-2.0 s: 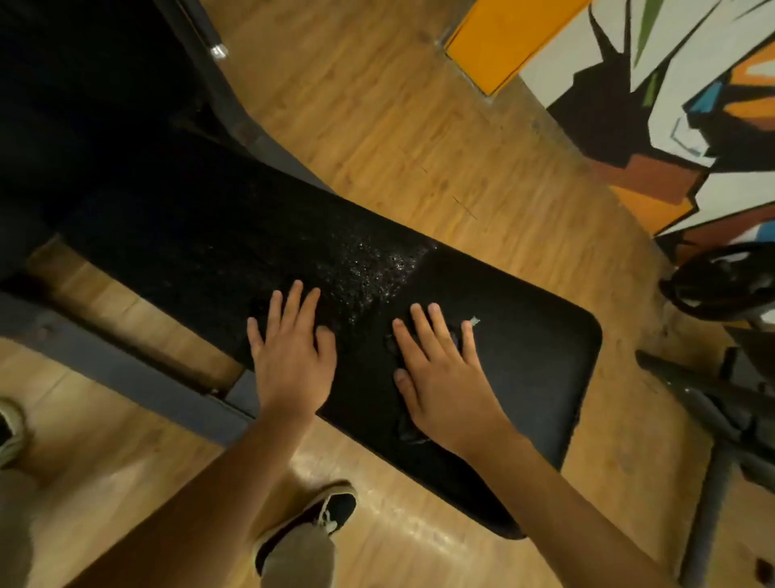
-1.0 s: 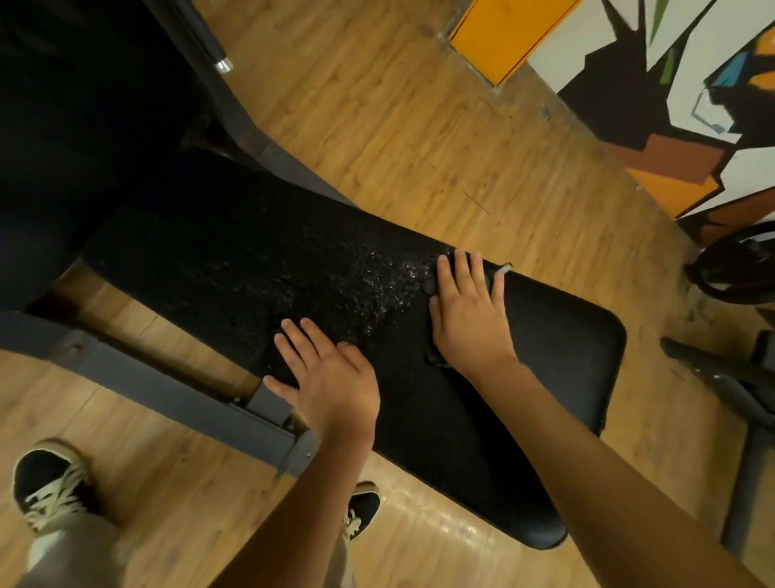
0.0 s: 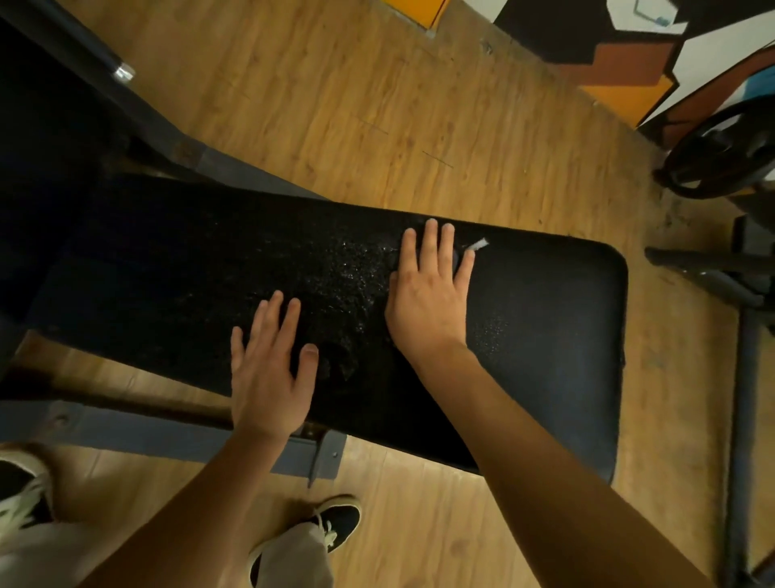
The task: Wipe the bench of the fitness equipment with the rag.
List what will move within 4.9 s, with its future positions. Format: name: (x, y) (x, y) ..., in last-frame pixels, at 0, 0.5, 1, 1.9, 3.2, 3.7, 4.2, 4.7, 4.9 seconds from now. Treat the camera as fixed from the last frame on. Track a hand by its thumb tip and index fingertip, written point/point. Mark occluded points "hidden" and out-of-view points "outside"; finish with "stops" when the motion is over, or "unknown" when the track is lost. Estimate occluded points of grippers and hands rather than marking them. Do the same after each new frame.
dark rag with a small grey tag: (430, 290) (418, 306) (407, 329) (394, 350) (368, 384) (370, 370) (379, 327) (391, 289) (391, 305)
left hand: (306, 342)/(289, 302) (304, 344)/(290, 302) (302, 345)/(289, 303) (302, 345)/(290, 303) (405, 384)/(403, 336) (404, 357)/(410, 314) (415, 313)/(418, 270) (422, 275)/(425, 238) (423, 302)/(428, 260)
right hand: (402, 269)/(419, 222) (395, 284)/(414, 242) (382, 310)/(400, 267) (367, 338)/(383, 290) (481, 344)/(489, 299) (462, 349)/(484, 304) stops

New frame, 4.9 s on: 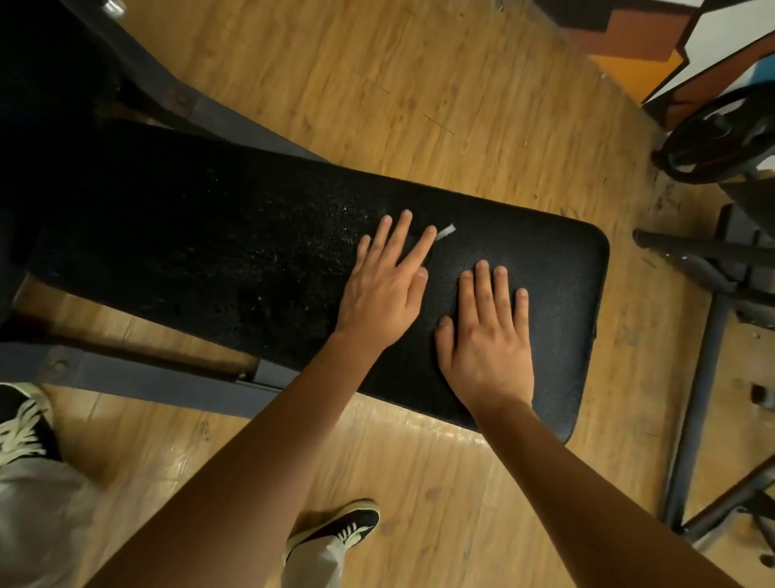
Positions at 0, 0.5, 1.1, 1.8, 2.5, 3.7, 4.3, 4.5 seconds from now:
dark rag with a small grey tag: (387, 272) (400, 245) (401, 255) (390, 316) (397, 287) (408, 208) (403, 214) (393, 252)
left hand: (418, 270)/(426, 230) (433, 238)/(438, 198) (430, 246)/(433, 210) (419, 308)/(421, 268) (427, 275)/(437, 237) (436, 192)/(439, 158) (428, 202)/(431, 168) (416, 241)/(416, 204)

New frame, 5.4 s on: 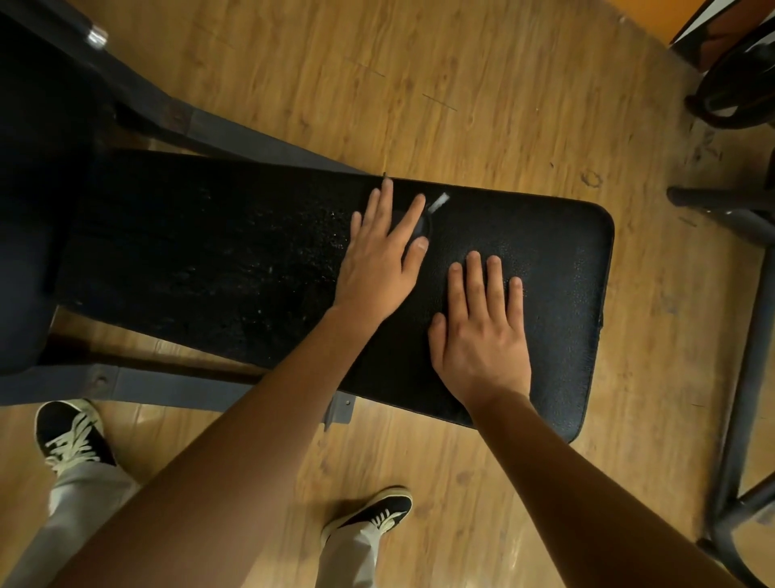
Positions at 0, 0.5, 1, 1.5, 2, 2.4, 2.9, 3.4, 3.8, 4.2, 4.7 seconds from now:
dark rag with a small grey tag: (387, 246) (374, 276) (365, 303) (351, 352) (387, 232) (384, 222) (386, 211) (378, 220) (376, 249) (369, 263) (371, 232)
left hand: (418, 243)/(414, 200) (399, 267)/(399, 228) (389, 287)/(392, 249) (374, 337)/(378, 299) (409, 209)/(413, 170) (410, 206)/(411, 171) (410, 194)/(414, 159) (400, 203)/(402, 168) (399, 225)/(397, 190) (391, 249)/(390, 214) (392, 215)/(390, 183)

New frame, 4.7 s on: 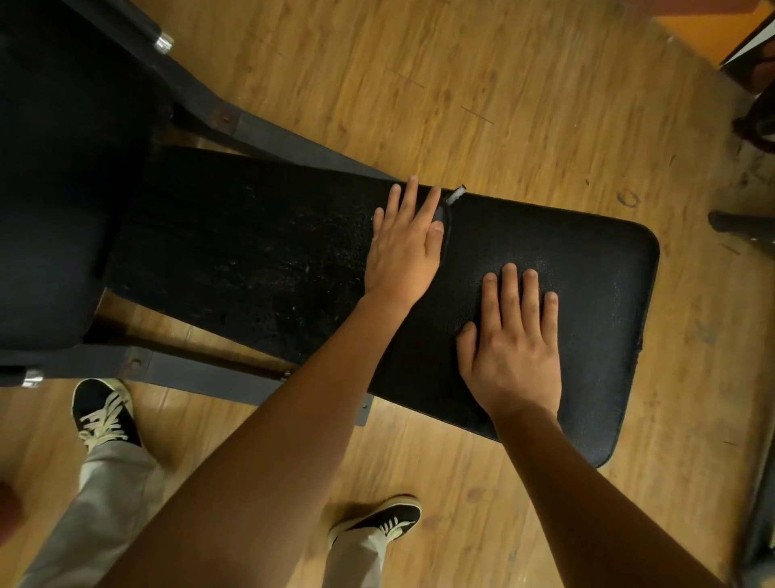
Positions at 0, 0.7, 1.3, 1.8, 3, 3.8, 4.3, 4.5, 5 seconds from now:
dark rag with a small grey tag: (408, 239) (390, 295) (365, 330) (411, 208) (394, 234) (392, 238) (378, 273) (372, 286) (367, 284)
left hand: (430, 224)/(430, 192) (412, 282)/(416, 246) (394, 310)/(400, 271) (434, 188)/(437, 158) (420, 214)/(420, 178) (416, 225)/(416, 187) (400, 257)/(397, 221) (396, 275)/(393, 238) (390, 271)/(389, 236)

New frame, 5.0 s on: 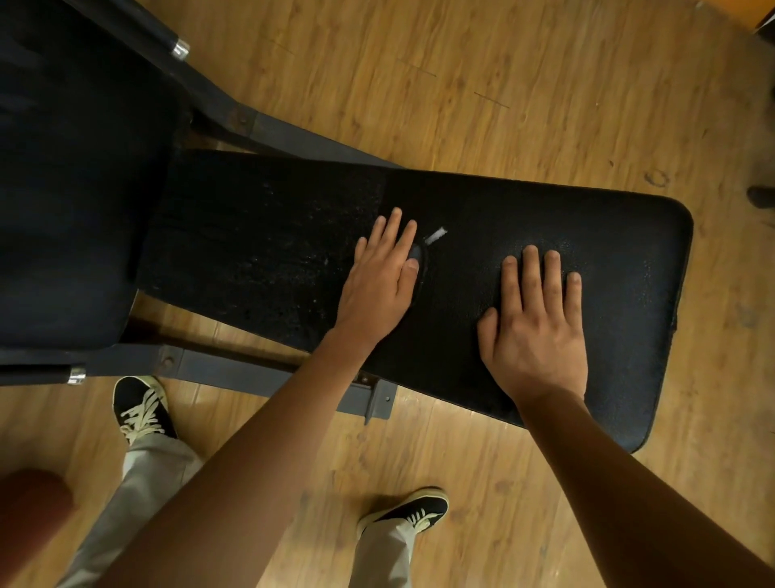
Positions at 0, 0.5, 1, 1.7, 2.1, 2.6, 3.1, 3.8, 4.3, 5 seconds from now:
dark rag with a small grey tag: (385, 274) (363, 326) (416, 187) (398, 210) (389, 236) (383, 242) (381, 237) (357, 294) (337, 342) (341, 337)
left hand: (408, 259)/(406, 225) (391, 307)/(392, 269) (438, 165)/(438, 133) (419, 190)/(419, 161) (413, 222)/(411, 188) (403, 228)/(402, 193) (405, 231)/(403, 193) (381, 282)/(377, 244) (358, 323)/(355, 291) (360, 318)/(359, 285)
right hand: (495, 304)/(521, 257) (494, 305)/(520, 257) (496, 305)/(522, 257) (494, 305)/(520, 255) (495, 304)/(521, 256) (495, 304)/(520, 255) (494, 304)/(521, 256) (494, 304)/(520, 255) (491, 304)/(517, 256) (420, 280)/(437, 232)

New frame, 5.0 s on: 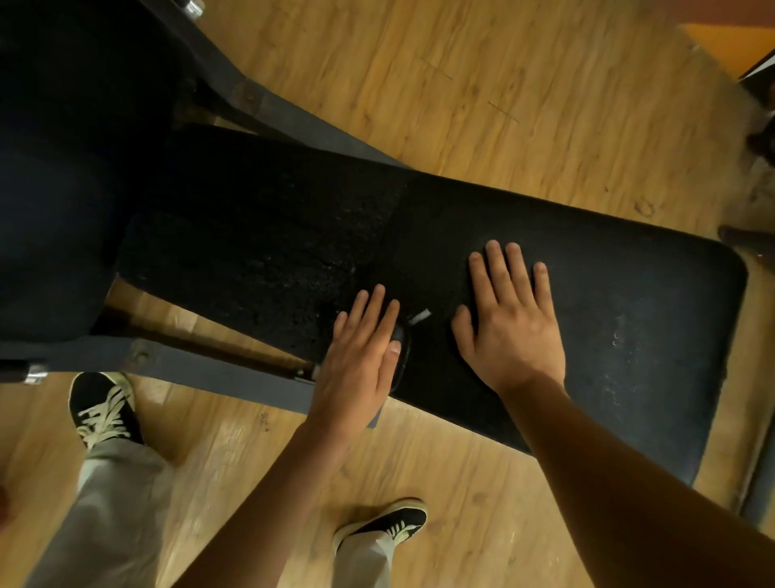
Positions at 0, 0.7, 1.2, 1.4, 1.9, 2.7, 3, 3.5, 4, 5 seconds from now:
dark rag with a small grey tag: (367, 355) (427, 201) (425, 204) (420, 208) (411, 204) (379, 277) (389, 234) (348, 332) (370, 299) (398, 197)
left hand: (391, 336)/(390, 299) (451, 183)/(449, 149) (452, 189)/(444, 149) (445, 199)/(436, 159) (435, 186)/(427, 153) (407, 265)/(402, 225) (411, 222)/(408, 185) (374, 323)/(374, 283) (398, 281)/(399, 241) (421, 179)/(416, 142)

